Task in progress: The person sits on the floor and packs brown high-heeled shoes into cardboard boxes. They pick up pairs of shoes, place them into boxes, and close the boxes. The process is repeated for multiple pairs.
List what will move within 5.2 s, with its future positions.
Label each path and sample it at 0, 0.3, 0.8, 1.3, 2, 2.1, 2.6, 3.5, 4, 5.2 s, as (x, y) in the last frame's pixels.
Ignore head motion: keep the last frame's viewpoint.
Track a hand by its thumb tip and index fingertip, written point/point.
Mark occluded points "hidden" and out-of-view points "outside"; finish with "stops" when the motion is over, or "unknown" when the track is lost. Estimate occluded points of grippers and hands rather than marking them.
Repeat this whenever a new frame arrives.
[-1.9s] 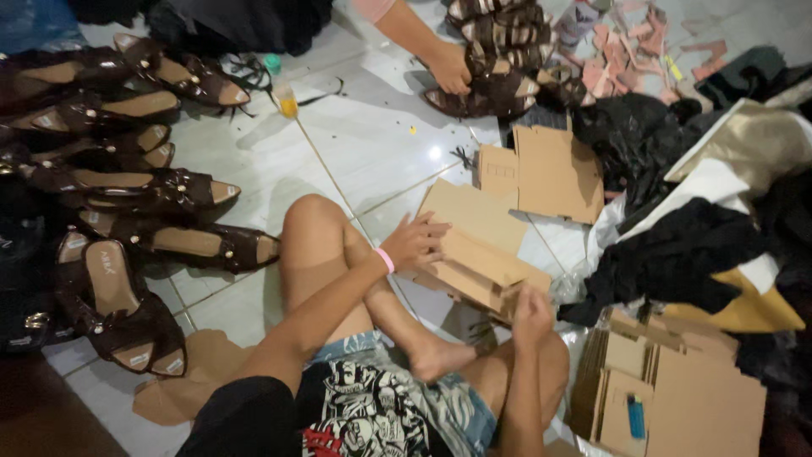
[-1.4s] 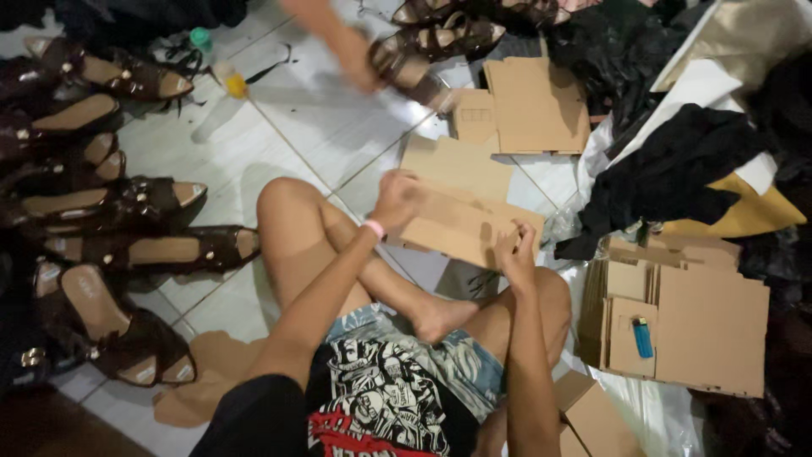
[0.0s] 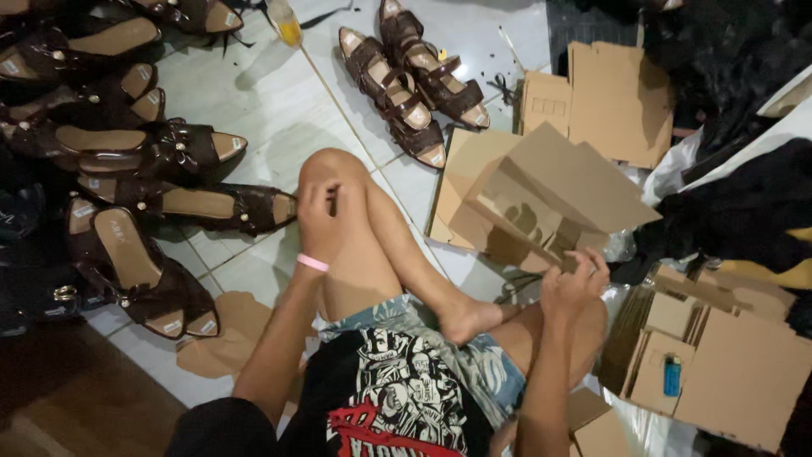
brown strappy pointed shoe: (424, 55) (424, 55) (424, 55) (424, 55) (455, 115) (482, 187) (520, 318) (514, 350) (508, 348) (443, 245)
brown strappy pointed shoe: (447, 84) (447, 84) (447, 84) (447, 84) (490, 38) (526, 133) (578, 320) (573, 361) (563, 360) (527, 290)
left hand: (347, 190)/(343, 181) (383, 194)/(372, 172) (392, 179)/(381, 170) (399, 173)/(389, 163) (446, 208)/(423, 121) (458, 253)/(463, 171) (446, 321)/(518, 304) (432, 325)/(516, 318) (427, 325)/(523, 313) (465, 317)/(462, 248)
right hand: (560, 267)/(569, 255) (549, 255)/(559, 249) (458, 160)/(453, 139) (452, 123)/(447, 79) (432, 199)/(449, 197) (439, 255)/(466, 243) (626, 339)/(663, 322) (643, 382)/(664, 397) (572, 382)/(629, 376) (530, 338)/(579, 331)

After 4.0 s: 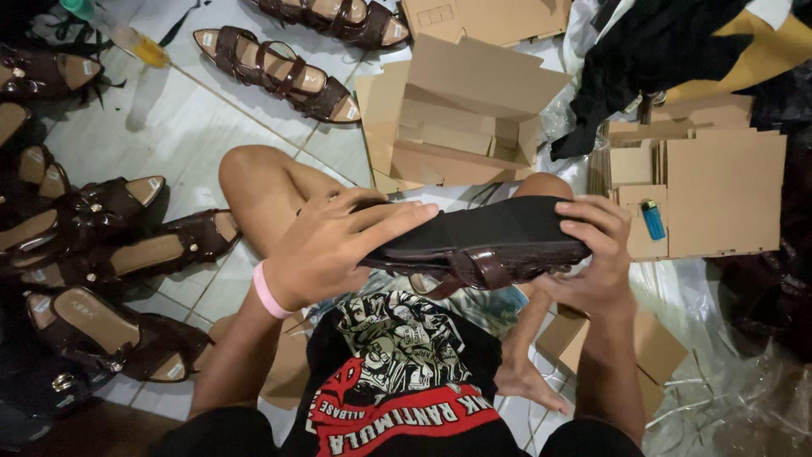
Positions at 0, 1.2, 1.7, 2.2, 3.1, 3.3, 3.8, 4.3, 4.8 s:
brown strappy pointed shoe: (444, 246) (367, 184) (372, 188) (390, 157) (380, 150) (378, 147) (378, 150) (381, 152) (433, 173)
brown strappy pointed shoe: (497, 235) (472, 195) (474, 209) (460, 220) (468, 235) (470, 238) (468, 239) (473, 240) (513, 223)
left hand: (364, 259)/(431, 205) (414, 242)/(388, 180) (416, 268)/(395, 186) (382, 213)/(323, 109) (380, 167)/(323, 111) (382, 170)/(326, 114) (382, 172)/(328, 114) (385, 176)/(335, 115) (357, 152)/(376, 139)
right hand: (532, 256)/(569, 224) (494, 237)/(534, 210) (502, 241)/(538, 216) (482, 254)/(486, 226) (502, 228)/(470, 241) (502, 226)/(473, 236) (501, 229)/(469, 240) (509, 229)/(478, 239) (532, 227)/(534, 198)

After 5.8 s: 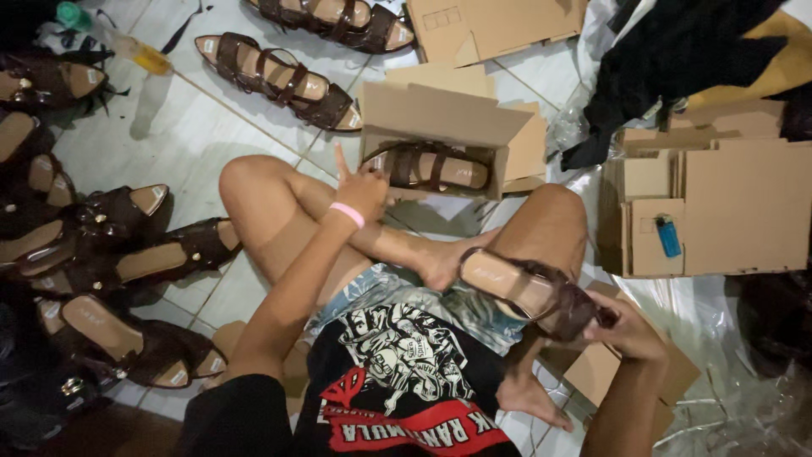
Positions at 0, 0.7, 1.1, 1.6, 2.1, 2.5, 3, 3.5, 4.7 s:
brown cardboard shoe box: (434, 150) (429, 150) (434, 148) (423, 148) (417, 144) (413, 147) (409, 154) (416, 160) (421, 155)
brown strappy pointed shoe: (533, 292) (435, 166) (437, 165) (428, 162) (428, 162) (428, 162) (428, 162) (420, 156) hidden
left hand: (387, 199)/(383, 182) (386, 153)/(414, 136) (391, 174)/(402, 150) (374, 176)/(391, 154) (398, 188)/(401, 151) (398, 176)/(401, 129) (398, 174)/(380, 120) (437, 186)/(466, 171) (404, 184)/(407, 173)
right hand: (583, 329)/(573, 295) (482, 177)/(454, 162) (483, 181)/(471, 164) (490, 192)/(479, 159) (469, 185)/(470, 140) (473, 174)/(465, 148) (396, 98)/(390, 40) (425, 131)/(411, 96) (462, 188)/(449, 165)

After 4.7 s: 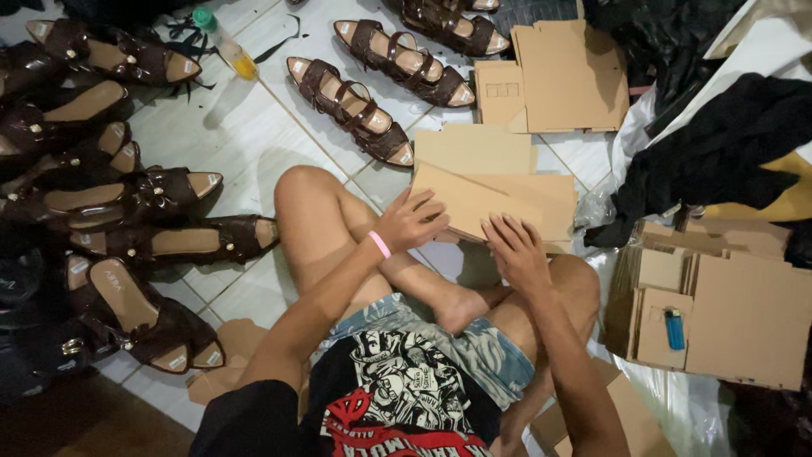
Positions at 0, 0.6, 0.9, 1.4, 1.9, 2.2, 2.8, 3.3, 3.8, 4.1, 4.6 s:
brown cardboard shoe box: (476, 207) (474, 203) (476, 204) (476, 204) (496, 219) (597, 260) (659, 440) (661, 424) stops
brown cardboard shoe box: (546, 201) (546, 201) (546, 201) (546, 201) (546, 201) (546, 201) (518, 217) (561, 212) (491, 213) stops
left hand: (440, 228)/(447, 218) (439, 228)/(449, 221) (435, 233)/(446, 225) (429, 239)/(443, 223) (422, 237)/(442, 230) (396, 205)/(401, 186) (439, 235)/(467, 237) (446, 256)/(446, 260) (431, 192)/(437, 159) (439, 205)/(457, 174) (443, 209)/(445, 205)
right hand: (491, 243)/(484, 220) (489, 246)/(485, 227) (489, 248)/(485, 230) (495, 254)/(481, 231) (458, 245)/(477, 191) (549, 257)/(581, 224) outside/(683, 421) (566, 338)/(586, 321) (480, 215)/(503, 218) (494, 199)/(505, 202) (542, 211)/(566, 200)

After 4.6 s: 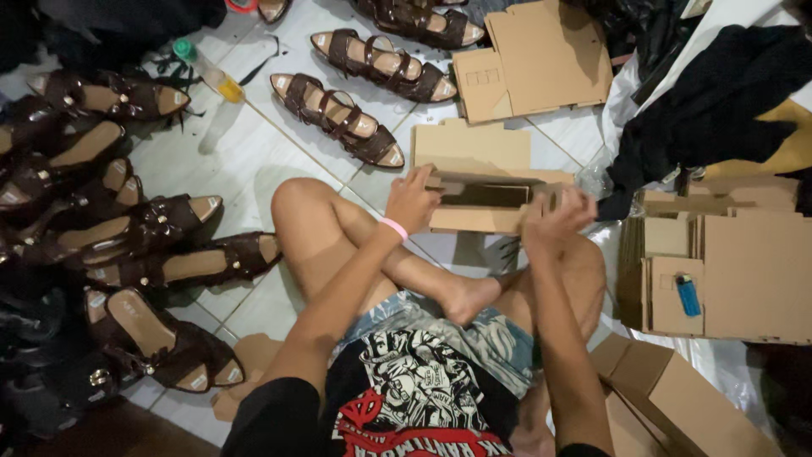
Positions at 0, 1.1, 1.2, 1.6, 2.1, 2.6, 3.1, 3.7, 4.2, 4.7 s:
brown strappy pointed shoe: hidden hidden hidden hidden hidden outside outside outside outside (594, 70)
left hand: (440, 203)/(441, 199) (454, 207)/(448, 169) (454, 221)/(452, 195) (457, 198)/(449, 183) (417, 142)/(386, 116) (357, 146)/(344, 154) (374, 170)/(348, 163) (377, 192)/(352, 185) (375, 180)/(349, 173) (365, 158)/(330, 157)
right hand: (538, 191)/(561, 177) (546, 190)/(530, 193) (551, 189)/(545, 181) (507, 201)/(540, 173) (521, 224)/(547, 212) (534, 217)/(550, 190) outside outside outside (569, 113)/(591, 76)

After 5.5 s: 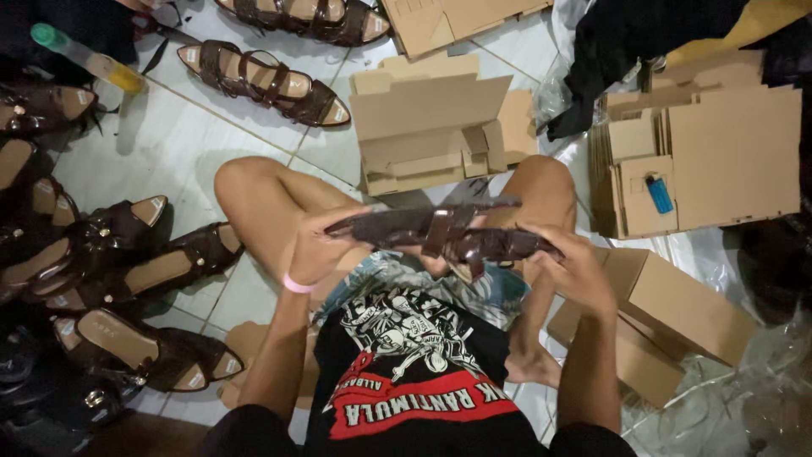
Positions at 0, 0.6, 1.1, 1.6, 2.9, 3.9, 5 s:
brown strappy pointed shoe: (419, 228) (404, 232) (392, 239) (409, 239) (330, 132) (300, 145) (358, 149)
brown strappy pointed shoe: (492, 245) (541, 243) (548, 256) (553, 248) (462, 171) (448, 184) (584, 113)
left hand: (364, 240)/(372, 211) (318, 250)/(324, 239) (287, 272)/(308, 249) (308, 271)/(321, 250) (321, 136)/(277, 87) (249, 162)/(232, 112) (311, 169)/(302, 135)
right hand: (533, 254)/(527, 223) (579, 240)/(597, 240) (593, 241)/(607, 253) (607, 234)/(610, 242) (509, 189)/(496, 193) (485, 196)/(473, 205) (612, 161)/(564, 179)

